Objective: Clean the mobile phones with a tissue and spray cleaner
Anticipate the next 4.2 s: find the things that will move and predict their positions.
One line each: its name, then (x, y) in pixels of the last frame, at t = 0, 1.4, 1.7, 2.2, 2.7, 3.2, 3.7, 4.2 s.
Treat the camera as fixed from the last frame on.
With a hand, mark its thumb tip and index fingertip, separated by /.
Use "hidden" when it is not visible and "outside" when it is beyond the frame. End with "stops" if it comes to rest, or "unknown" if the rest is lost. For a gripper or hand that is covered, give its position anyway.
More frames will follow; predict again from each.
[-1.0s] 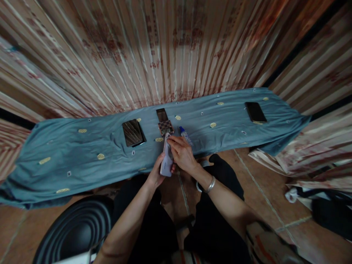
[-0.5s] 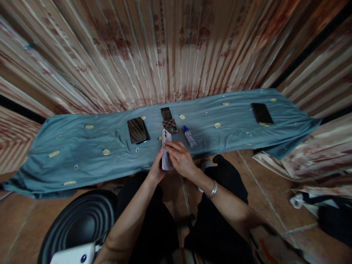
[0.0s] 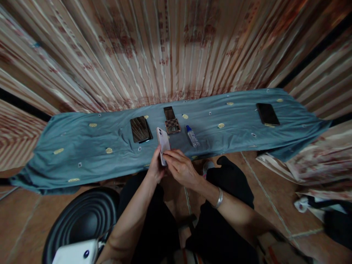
lavender smartphone: (164, 146) (152, 143) (151, 144) (155, 144) (165, 142) (178, 146) (175, 145) (180, 151)
left hand: (162, 144)/(168, 146) (146, 140)/(158, 140) (143, 141)/(157, 140) (149, 142)/(159, 140) (161, 140)/(169, 143) (177, 144)/(180, 143) (170, 144)/(176, 142) (177, 149)/(182, 150)
right hand: (168, 160)/(157, 157) (167, 161)/(159, 157) (172, 156)/(165, 152) (170, 156)/(162, 150) (172, 160)/(158, 152) (182, 143)/(175, 133) (180, 145)/(173, 136) (187, 139)/(180, 128)

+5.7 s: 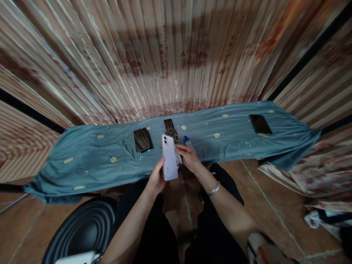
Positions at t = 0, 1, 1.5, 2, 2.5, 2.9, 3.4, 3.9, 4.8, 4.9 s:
lavender smartphone: (170, 157) (166, 162) (159, 162) (156, 159) (157, 159) (158, 159) (158, 158) (159, 158) (169, 165) (169, 165)
crumpled white tissue: (178, 156) (174, 170) (167, 188) (167, 184) (173, 183) (174, 182) (177, 181) (177, 174) (177, 148) (175, 147)
left hand: (165, 157)/(171, 155) (166, 159)/(166, 152) (161, 156)/(145, 150) (164, 157)/(139, 145) (167, 160)/(141, 144) (158, 153)/(143, 147) (148, 151)/(153, 151) (151, 153)/(151, 151) (161, 156)/(164, 156) (163, 157)/(165, 155)
right hand: (173, 148)/(172, 145) (164, 161)/(164, 161) (159, 178)/(160, 180) (166, 179)/(165, 179) (165, 176)/(163, 176) (166, 176)/(165, 177) (167, 176)/(166, 175) (171, 169)/(168, 166) (178, 152)/(173, 144) (177, 153)/(172, 145)

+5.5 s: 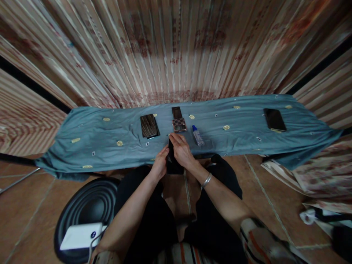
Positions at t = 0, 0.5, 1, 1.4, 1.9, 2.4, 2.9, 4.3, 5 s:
lavender smartphone: (174, 155) (169, 151) (163, 147) (163, 146) (160, 145) (159, 145) (164, 148) (172, 155) (174, 159)
crumpled white tissue: hidden hidden hidden hidden hidden hidden hidden (180, 138) (171, 138)
left hand: (170, 148)/(172, 144) (156, 141)/(163, 143) (151, 140)/(158, 139) (155, 143)/(155, 136) (152, 142)/(152, 136) (152, 142)/(151, 134) (156, 144)/(157, 136) (169, 149)/(171, 144) (174, 152)/(175, 147)
right hand: (174, 145)/(166, 136) (167, 157)/(157, 148) (166, 166)/(153, 161) (167, 168)/(155, 166) (172, 165)/(161, 164) (179, 160)/(167, 158) (181, 153)/(171, 149) (184, 141)/(177, 138) (177, 143)/(168, 138)

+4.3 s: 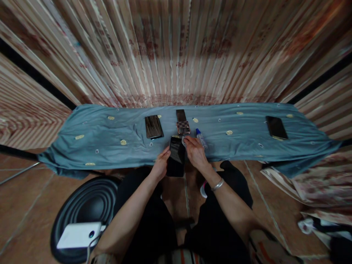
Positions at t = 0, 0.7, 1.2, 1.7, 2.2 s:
crumpled white tissue: (184, 140) (175, 140) (173, 143) (167, 153) (166, 157)
left hand: (173, 150)/(174, 145) (177, 153)/(178, 149) (174, 153)/(176, 149) (161, 145)/(176, 144) (156, 143)/(173, 143)
right hand: (187, 143)/(180, 140) (180, 145)/(172, 139) (178, 149)/(169, 143) (173, 156)/(163, 151) (170, 164)/(161, 158)

